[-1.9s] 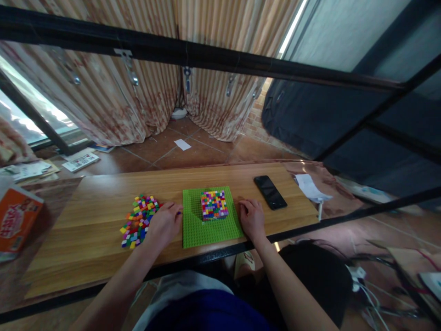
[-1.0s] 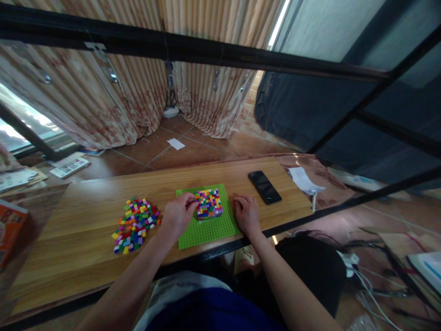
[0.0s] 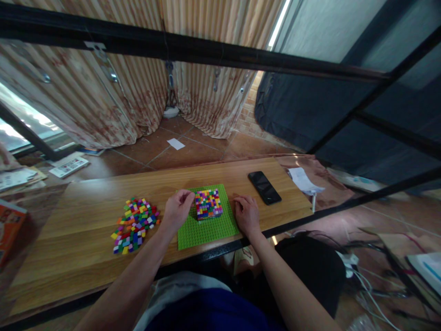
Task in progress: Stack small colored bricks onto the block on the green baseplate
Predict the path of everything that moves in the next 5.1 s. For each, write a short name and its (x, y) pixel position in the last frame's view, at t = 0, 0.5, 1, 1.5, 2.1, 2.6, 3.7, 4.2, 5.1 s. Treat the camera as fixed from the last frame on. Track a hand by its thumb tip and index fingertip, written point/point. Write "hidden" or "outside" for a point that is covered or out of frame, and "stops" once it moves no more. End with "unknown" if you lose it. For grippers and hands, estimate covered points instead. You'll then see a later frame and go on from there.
green baseplate with multicolored brick block: (207, 213) (207, 213) (207, 213) (207, 213) (210, 205) (208, 204) (206, 215) stops
left hand: (194, 195)/(194, 199) (197, 197)/(195, 199) (197, 197)/(196, 200) (203, 219)/(193, 202) (199, 208)/(204, 194) (213, 212)/(198, 185) (168, 224)/(172, 209) (161, 227)/(167, 230) (210, 199)/(214, 199)

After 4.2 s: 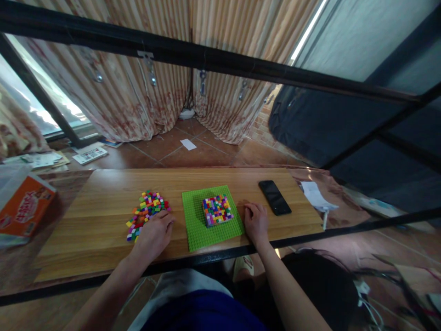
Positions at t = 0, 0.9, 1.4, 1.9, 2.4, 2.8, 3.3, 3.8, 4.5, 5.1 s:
left hand: (172, 221)/(177, 225) (222, 201)/(225, 201) (220, 201)/(223, 197) (220, 199)/(222, 196) (220, 199)/(222, 196) (220, 198)/(222, 196) (168, 214)/(173, 211) (172, 214)/(173, 214) (218, 203)/(220, 205) (220, 202)/(220, 200)

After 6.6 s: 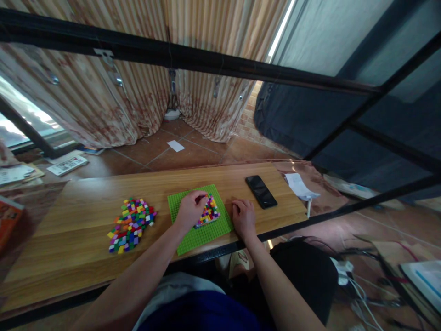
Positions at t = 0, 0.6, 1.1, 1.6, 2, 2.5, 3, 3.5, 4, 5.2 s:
small blue brick: hidden hidden hidden hidden hidden (147, 217) (158, 210) (164, 213) (165, 214) hidden
left hand: (206, 198)/(209, 197) (161, 211)/(165, 207) (149, 224)/(152, 215) (154, 224)/(157, 220) (154, 224)/(155, 223) (149, 218)/(154, 213) (160, 215)/(162, 211) (167, 214)/(168, 212) (167, 216)/(169, 216) (205, 202)/(205, 205)

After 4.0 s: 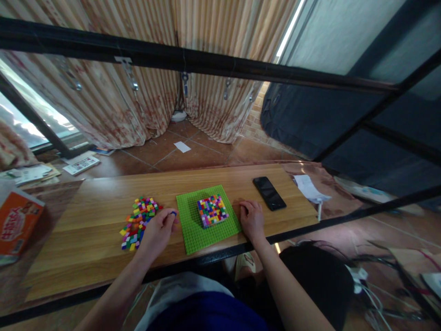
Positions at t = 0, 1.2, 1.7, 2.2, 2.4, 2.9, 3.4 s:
left hand: (177, 215)/(178, 215) (213, 202)/(213, 205) (217, 199)/(216, 203) (213, 204)/(216, 203) stops

